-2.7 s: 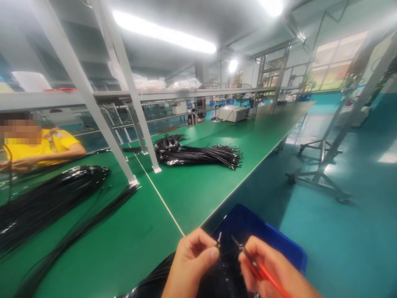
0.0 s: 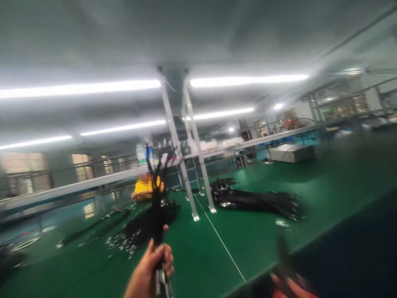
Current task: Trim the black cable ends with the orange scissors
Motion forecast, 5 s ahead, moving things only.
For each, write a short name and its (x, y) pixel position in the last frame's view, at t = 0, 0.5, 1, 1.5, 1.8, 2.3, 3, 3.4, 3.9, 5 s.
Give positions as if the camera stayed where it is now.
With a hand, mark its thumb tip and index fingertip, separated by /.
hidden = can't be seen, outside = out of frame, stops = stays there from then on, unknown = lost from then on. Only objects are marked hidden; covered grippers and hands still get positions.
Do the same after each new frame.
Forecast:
orange-handled scissors: hidden hidden (246, 295) outside outside outside outside outside hidden outside
tied bundle of black cables: (159, 248) (172, 253) (179, 256) (187, 257) (194, 247) (191, 252) (194, 253) stops

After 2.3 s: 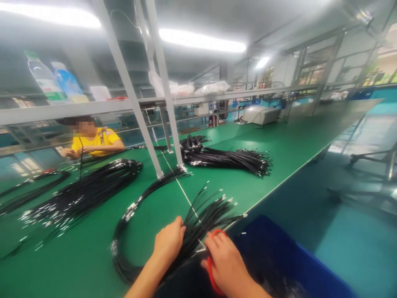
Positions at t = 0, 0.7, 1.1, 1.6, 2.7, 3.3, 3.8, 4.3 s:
orange-handled scissors: (212, 263) (253, 260) (291, 269) hidden outside outside (313, 291) outside
single black cable: hidden (167, 278) (187, 291) outside outside outside outside outside
left hand: (209, 227)/(209, 230) (232, 270)/(237, 271) outside/(274, 292) outside/(303, 296) outside outside (298, 295)/outside outside
right hand: (235, 255)/(228, 241) (266, 242)/(266, 239) (295, 247)/(296, 240) unknown

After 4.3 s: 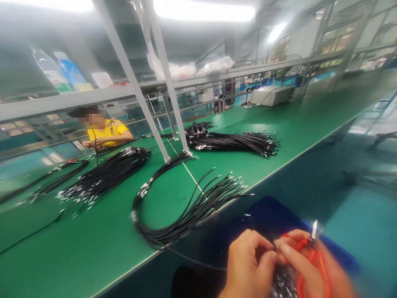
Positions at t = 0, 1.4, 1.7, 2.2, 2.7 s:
orange-handled scissors: (310, 255) (280, 245) (277, 242) stops
single black cable: (210, 266) (195, 260) stops
left hand: (293, 257)/(299, 259) (284, 235)/(282, 244) (284, 238)/(285, 249) (281, 234)/(278, 244) (279, 232)/(275, 232)
right hand: (305, 242)/(314, 236) (289, 238)/(288, 234) (286, 236)/(288, 232) stops

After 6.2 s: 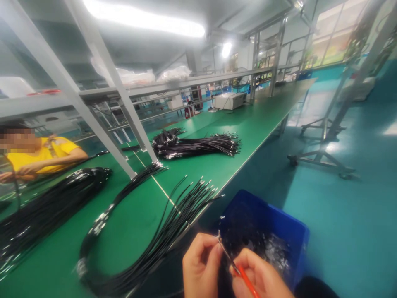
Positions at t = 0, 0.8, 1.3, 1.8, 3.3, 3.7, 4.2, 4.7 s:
orange-handled scissors: hidden hidden (245, 243) (247, 253) hidden (289, 253) (292, 253) (272, 253)
single black cable: (219, 240) (226, 237) (230, 248) (229, 247) (229, 247) hidden hidden hidden
single black cable: hidden hidden hidden hidden hidden hidden (198, 233) (187, 249)
left hand: (247, 243)/(250, 249) (250, 239)/(255, 246) (257, 248)/(260, 260) (256, 250)/(259, 261) (248, 252)/(250, 258) (247, 258)/(250, 259) (216, 238)/(220, 241) (256, 239)/(262, 243)

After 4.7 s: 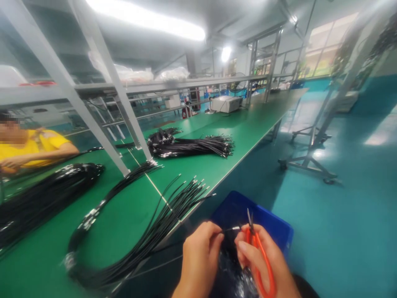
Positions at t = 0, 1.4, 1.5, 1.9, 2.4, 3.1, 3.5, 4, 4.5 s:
orange-handled scissors: (257, 247) (242, 245) (242, 245) (241, 247) (245, 245) (241, 240) (239, 238) (240, 245) (242, 243)
single black cable: (177, 243) (223, 241) (224, 241) (223, 241) (221, 241) (217, 236) stops
left hand: (244, 235)/(249, 239) (252, 240)/(249, 243) (250, 237)/(249, 246) (250, 236)/(247, 245) (246, 235)/(242, 241) (242, 245)/(247, 248) (246, 243)/(244, 254) (248, 243)/(241, 254) (251, 246)/(244, 256)
right hand: (263, 239)/(270, 230) (255, 234)/(259, 229) (252, 235)/(257, 231) (253, 237)/(253, 231) (254, 236)/(254, 232) (253, 229)/(252, 228) (246, 224)/(255, 220) (246, 231)/(252, 222) (247, 227)/(257, 223)

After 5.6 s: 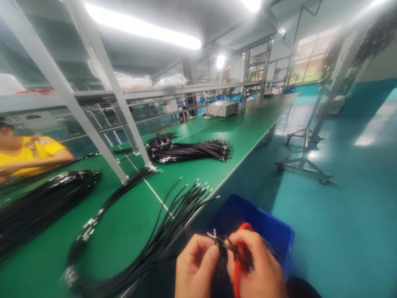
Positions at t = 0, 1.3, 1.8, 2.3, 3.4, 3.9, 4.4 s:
orange-handled scissors: (239, 257) hidden (234, 265) (250, 249) (278, 244) (280, 237) (276, 238)
single black cable: (220, 243) (213, 238) (217, 239) (222, 238) hidden hidden hidden
single black cable: hidden hidden hidden hidden hidden (161, 246) (182, 259)
left hand: (245, 244)/(244, 254) (239, 240)/(241, 244) (240, 243)/(246, 247) (245, 242)/(248, 251) (271, 279)/(271, 288) (207, 250)/(213, 258) (263, 251)/(270, 253)

